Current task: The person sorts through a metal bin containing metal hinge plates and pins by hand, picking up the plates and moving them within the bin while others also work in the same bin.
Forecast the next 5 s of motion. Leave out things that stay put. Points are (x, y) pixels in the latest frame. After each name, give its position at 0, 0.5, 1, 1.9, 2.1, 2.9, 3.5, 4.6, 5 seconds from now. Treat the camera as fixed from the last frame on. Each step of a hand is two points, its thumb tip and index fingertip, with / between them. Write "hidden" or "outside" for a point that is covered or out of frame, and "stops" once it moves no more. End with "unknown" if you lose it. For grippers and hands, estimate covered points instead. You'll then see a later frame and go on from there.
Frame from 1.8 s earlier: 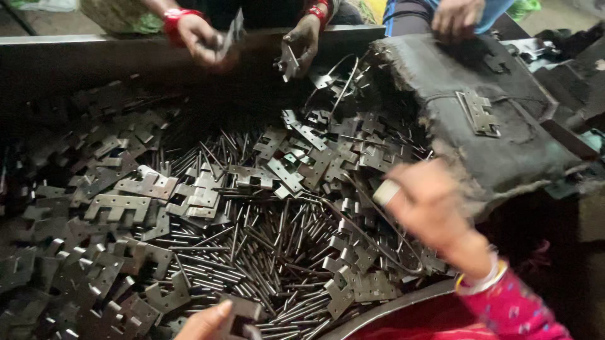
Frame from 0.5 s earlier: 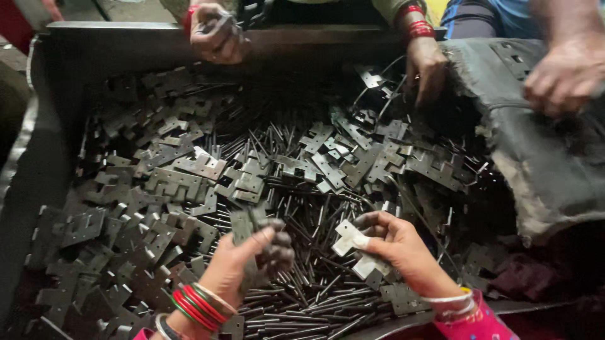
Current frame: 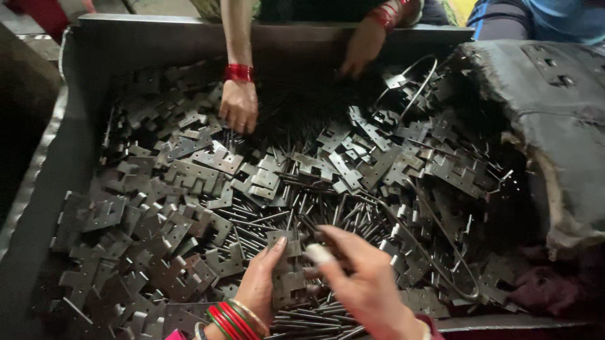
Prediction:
steel hinge plate: (284, 269) (324, 263) (406, 186) (574, 119) (574, 119) hidden hidden hidden hidden
steel hinge plate: (299, 269) (332, 260) (412, 185) (579, 120) (579, 120) hidden hidden hidden hidden
steel hinge plate: hidden hidden (228, 240) (256, 266) (272, 243) (324, 252) (296, 265) (425, 181) (584, 134)
steel hinge plate: hidden hidden hidden hidden (385, 248) (400, 215) (307, 263) (430, 182) (591, 135)
steel hinge plate: hidden hidden hidden hidden hidden hidden hidden (237, 229) (213, 231)
left hand: (278, 234)/(303, 241) (257, 248)/(249, 237) (213, 230)/(220, 219) (265, 259)/(275, 264) (283, 255)/(274, 248) (327, 269)/(323, 259) (286, 223)/(316, 246) (239, 226)/(239, 223) (207, 212)/(216, 211)
right hand: (314, 258)/(320, 230) (342, 267)/(335, 259) (422, 212)/(423, 195) (372, 275)/(378, 256) (373, 267)/(374, 249) (397, 226)/(401, 215) (329, 231)/(326, 214) (435, 195)/(431, 185) (589, 141)/outside

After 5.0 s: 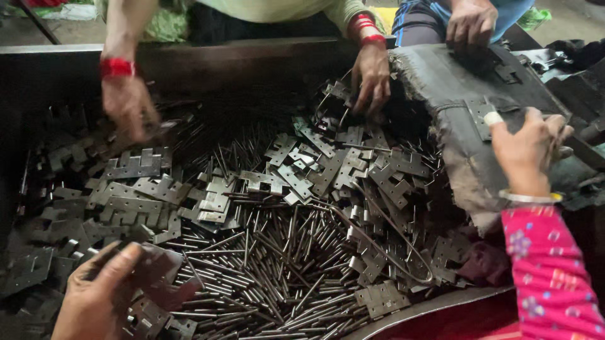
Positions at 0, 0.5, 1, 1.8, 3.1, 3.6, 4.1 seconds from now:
steel hinge plate: (151, 269) (204, 294) (271, 255) (202, 272) (362, 167) (497, 115) (478, 110)
left hand: (141, 251)/(153, 247) (233, 313)/(232, 310) (257, 250)/(265, 231) (210, 250)/(223, 248) outside/(197, 324) outside/(199, 328) (177, 277)/(173, 271)
right hand: (490, 123)/(511, 118) (355, 276)/(349, 252) (330, 284)/(326, 266) (315, 294)/(303, 283) (374, 180)/(377, 166) (491, 132)/(515, 123) (366, 273)/(367, 253)

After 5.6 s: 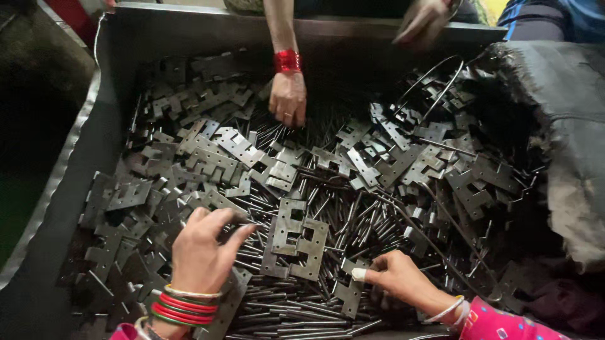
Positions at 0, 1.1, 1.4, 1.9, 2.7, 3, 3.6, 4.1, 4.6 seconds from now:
steel hinge plate: (232, 227) (289, 245) (340, 248) (266, 209) (293, 259) (332, 244) (524, 168) outside outside
steel hinge plate: (352, 286) (381, 268) (383, 268) (384, 258) (306, 259) (339, 244) (531, 169) outside outside
steel hinge plate: hidden hidden hidden hidden hidden hidden (285, 217) (321, 269) (244, 245)
left hand: (248, 225)/(239, 218) (282, 247)/(297, 233) (333, 259)/(333, 255) (287, 217)/(290, 217) (290, 221)/(317, 227) (302, 224)/(305, 221) (274, 214)/(273, 210) (314, 273)/(311, 263) (235, 197)/(258, 216)
right hand: (358, 275)/(372, 280) (382, 281)/(383, 261) (382, 279)/(384, 260) (382, 266)/(386, 254) (328, 262)/(323, 245) (347, 263)/(341, 252) (531, 197)/(533, 188) (543, 188)/(571, 178) (425, 319)/(407, 277)

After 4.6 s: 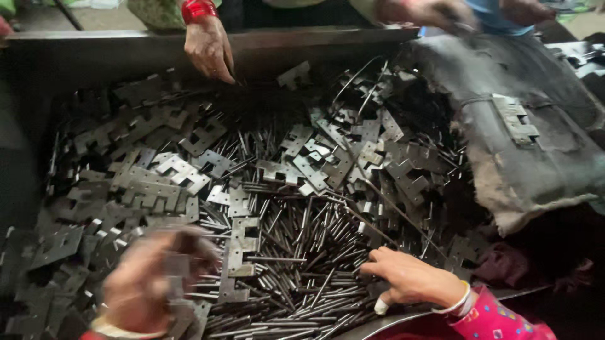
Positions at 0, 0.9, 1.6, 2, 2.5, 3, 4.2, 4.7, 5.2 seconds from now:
steel hinge plate: (180, 279) (262, 240) (255, 276) (266, 272) (435, 134) (524, 117) stops
steel hinge plate: hidden (358, 242) (267, 277) (273, 271) (441, 134) (529, 117) stops
steel hinge plate: hidden hidden hidden hidden hidden (245, 240) (264, 246) (260, 257) (264, 266)
steel hinge plate: hidden (379, 283) (379, 283) (379, 283) (379, 283) (379, 283) (337, 279) (333, 276) (334, 289)
left hand: (166, 229)/(197, 243) (274, 256)/(273, 247) (250, 231)/(290, 248) (249, 229)/(276, 234) (244, 254)/(220, 252) (251, 250)/(228, 234) (262, 264)/(254, 248) (266, 244)/(274, 249) (272, 266)/(283, 245)
right hand: (384, 307)/(363, 270) (369, 226)/(368, 226) (287, 249)/(292, 221) (293, 285)/(288, 272) (445, 166)/(453, 157) (458, 176)/(476, 161) (353, 282)/(346, 258) (345, 283)/(343, 261) (344, 297)/(344, 269)

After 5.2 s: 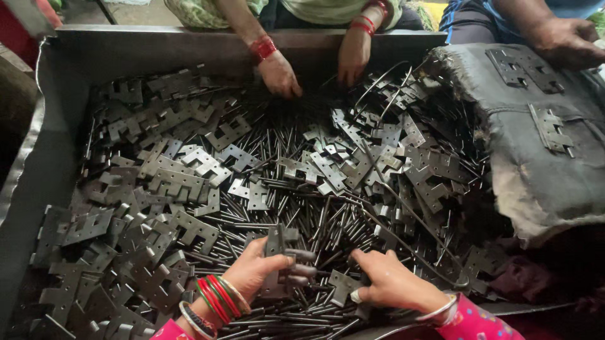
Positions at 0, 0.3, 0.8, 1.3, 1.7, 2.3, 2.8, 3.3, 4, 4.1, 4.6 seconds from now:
steel hinge plate: (281, 260) (284, 259) (282, 256) (307, 246) (562, 142) (590, 147) (590, 147) hidden hidden hidden hidden
steel hinge plate: (346, 288) (330, 239) (293, 255) (314, 246) (569, 142) (595, 147) (595, 147) hidden hidden hidden hidden
steel hinge plate: hidden hidden hidden hidden (254, 234) (282, 240) (194, 196) (257, 232) (266, 238) (271, 240) (265, 228)
steel hinge plate: hidden hidden hidden hidden hidden hidden (322, 172) (320, 190) (311, 215) (318, 205) (329, 206)
left hand: (288, 260)/(299, 241) (293, 248)/(304, 236) (278, 228)/(295, 227) (253, 251)/(231, 244) (257, 235)/(251, 231) (274, 238)/(284, 223) (211, 198)/(223, 194) (242, 242)/(248, 227) (253, 245)/(257, 233) (253, 244)/(260, 235) (260, 239)/(257, 231)
right hand: (356, 297)/(356, 270) (332, 252)/(335, 248) (310, 258)/(307, 243) (322, 252)/(314, 247) (531, 144)/(536, 143) (492, 186)/(511, 170) (325, 201)/(333, 178) (341, 209)/(343, 202) (325, 232)/(331, 223) (329, 225)/(333, 217) (343, 218)/(343, 211)

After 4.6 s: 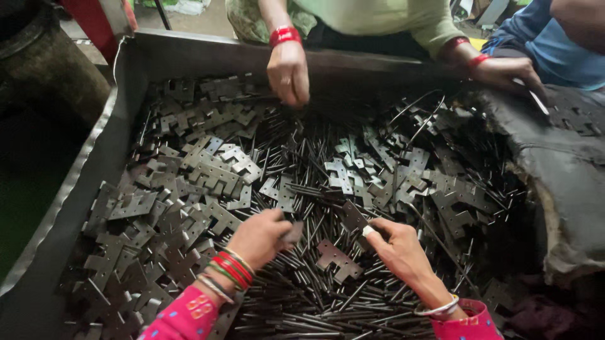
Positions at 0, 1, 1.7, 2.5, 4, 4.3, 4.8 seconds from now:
steel hinge plate: (291, 232) (285, 248) (335, 265) (589, 187) hidden hidden hidden
steel hinge plate: (354, 218) (295, 248) (340, 266) (596, 189) hidden hidden hidden
steel hinge plate: hidden hidden hidden hidden (224, 242) (252, 261) (275, 283)
steel hinge plate: hidden hidden hidden hidden (354, 254) (330, 246) (288, 280)
left hand: (286, 242)/(283, 234) (271, 214)/(300, 220) (228, 263)/(227, 260) unknown
right hand: (368, 231)/(367, 225) (307, 266)/(312, 244) (343, 283)/(342, 270) (571, 184)/(592, 182) (359, 268)/(367, 260) (338, 263)/(337, 256) (300, 298)/(304, 275)

